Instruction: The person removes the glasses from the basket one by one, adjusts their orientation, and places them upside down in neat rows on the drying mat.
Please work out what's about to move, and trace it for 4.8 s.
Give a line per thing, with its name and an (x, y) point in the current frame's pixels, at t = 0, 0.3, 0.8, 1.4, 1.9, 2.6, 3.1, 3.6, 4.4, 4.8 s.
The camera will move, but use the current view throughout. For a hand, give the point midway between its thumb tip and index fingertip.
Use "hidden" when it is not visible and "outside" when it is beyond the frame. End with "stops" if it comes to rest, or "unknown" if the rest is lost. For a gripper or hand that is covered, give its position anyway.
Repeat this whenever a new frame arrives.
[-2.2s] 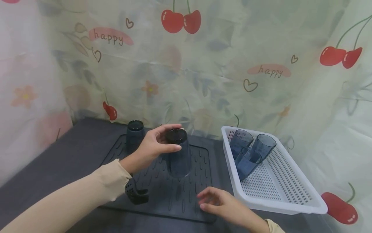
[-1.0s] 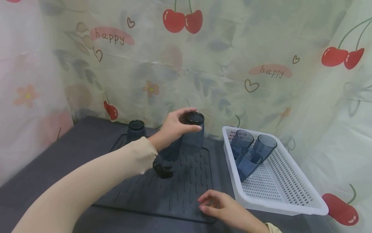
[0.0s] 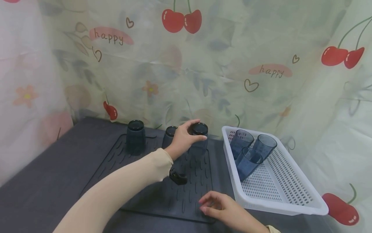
dark blue translucent glass: (198, 141) (199, 144) (198, 147) stops
left hand: (203, 128) (204, 131) (204, 134) (204, 136) stops
right hand: (200, 201) (200, 202) (200, 202) (200, 202) (201, 202) (202, 196) (214, 178) (231, 158) (249, 139) (249, 136)

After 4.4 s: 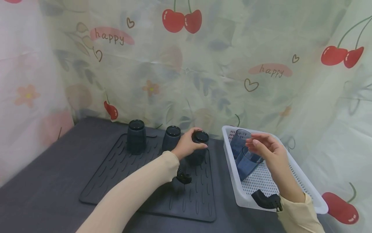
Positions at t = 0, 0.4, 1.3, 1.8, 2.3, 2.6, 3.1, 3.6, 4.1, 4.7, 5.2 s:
dark blue translucent glass: (248, 164) (248, 164) (248, 164) (248, 164) (248, 164) (248, 164) (247, 163) (248, 164) (249, 168) (252, 165) (256, 159)
right hand: (249, 138) (249, 136) (242, 143) (241, 147) (241, 149) (241, 150) (242, 152) (243, 153) (245, 157) (250, 154) (256, 148)

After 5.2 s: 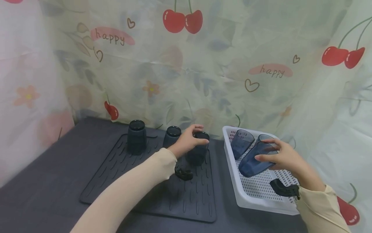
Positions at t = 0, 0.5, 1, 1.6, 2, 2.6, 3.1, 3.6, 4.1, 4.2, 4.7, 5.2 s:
dark blue translucent glass: (257, 160) (262, 152) (261, 146) (246, 141) (232, 145) (211, 157) (205, 163) (203, 163) (199, 163) (199, 163) (198, 162) (186, 163)
left hand: (205, 133) (198, 126) (188, 125) (183, 126) (185, 136) (191, 151) (193, 158) (192, 160) (189, 159) (188, 158) (187, 151) (185, 145)
right hand: (256, 148) (264, 141) (268, 136) (259, 135) (245, 141) (226, 153) (221, 157) (218, 157) (215, 160) (215, 161) (212, 167) (204, 179)

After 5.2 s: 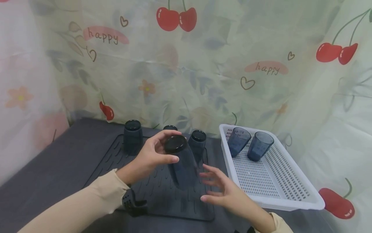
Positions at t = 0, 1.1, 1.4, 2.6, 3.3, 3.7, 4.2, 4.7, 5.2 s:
dark blue translucent glass: (182, 162) (168, 162) (160, 161) (120, 157) (120, 163) stops
left hand: (181, 144) (170, 145) (163, 144) (126, 139) (127, 148) stops
right hand: (201, 178) (202, 202) (203, 202) (202, 203) (203, 204) (203, 205) (203, 206) (203, 205) (205, 196)

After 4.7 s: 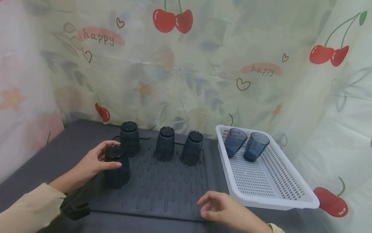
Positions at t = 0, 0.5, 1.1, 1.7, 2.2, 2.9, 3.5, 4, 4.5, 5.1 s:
right hand: (200, 206) (202, 197) (219, 163) (240, 126) (253, 118) (258, 126) (256, 134) (257, 136) stops

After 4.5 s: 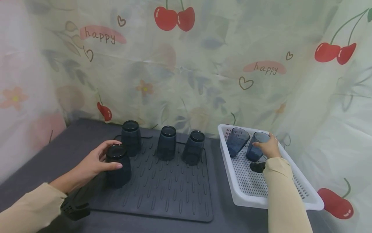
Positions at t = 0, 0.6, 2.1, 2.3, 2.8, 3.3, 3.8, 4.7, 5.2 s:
dark blue translucent glass: (257, 147) (257, 147) (261, 155) (261, 154) (262, 151) (263, 148) (262, 138) (243, 129) (229, 135)
left hand: (125, 151) (125, 151) (125, 151) (125, 151) (125, 151) (125, 141) (128, 127) (143, 127) (153, 131)
right hand: (260, 138) (260, 138) (262, 145) (262, 144) (264, 141) (265, 137) (267, 128) (254, 124) (241, 129)

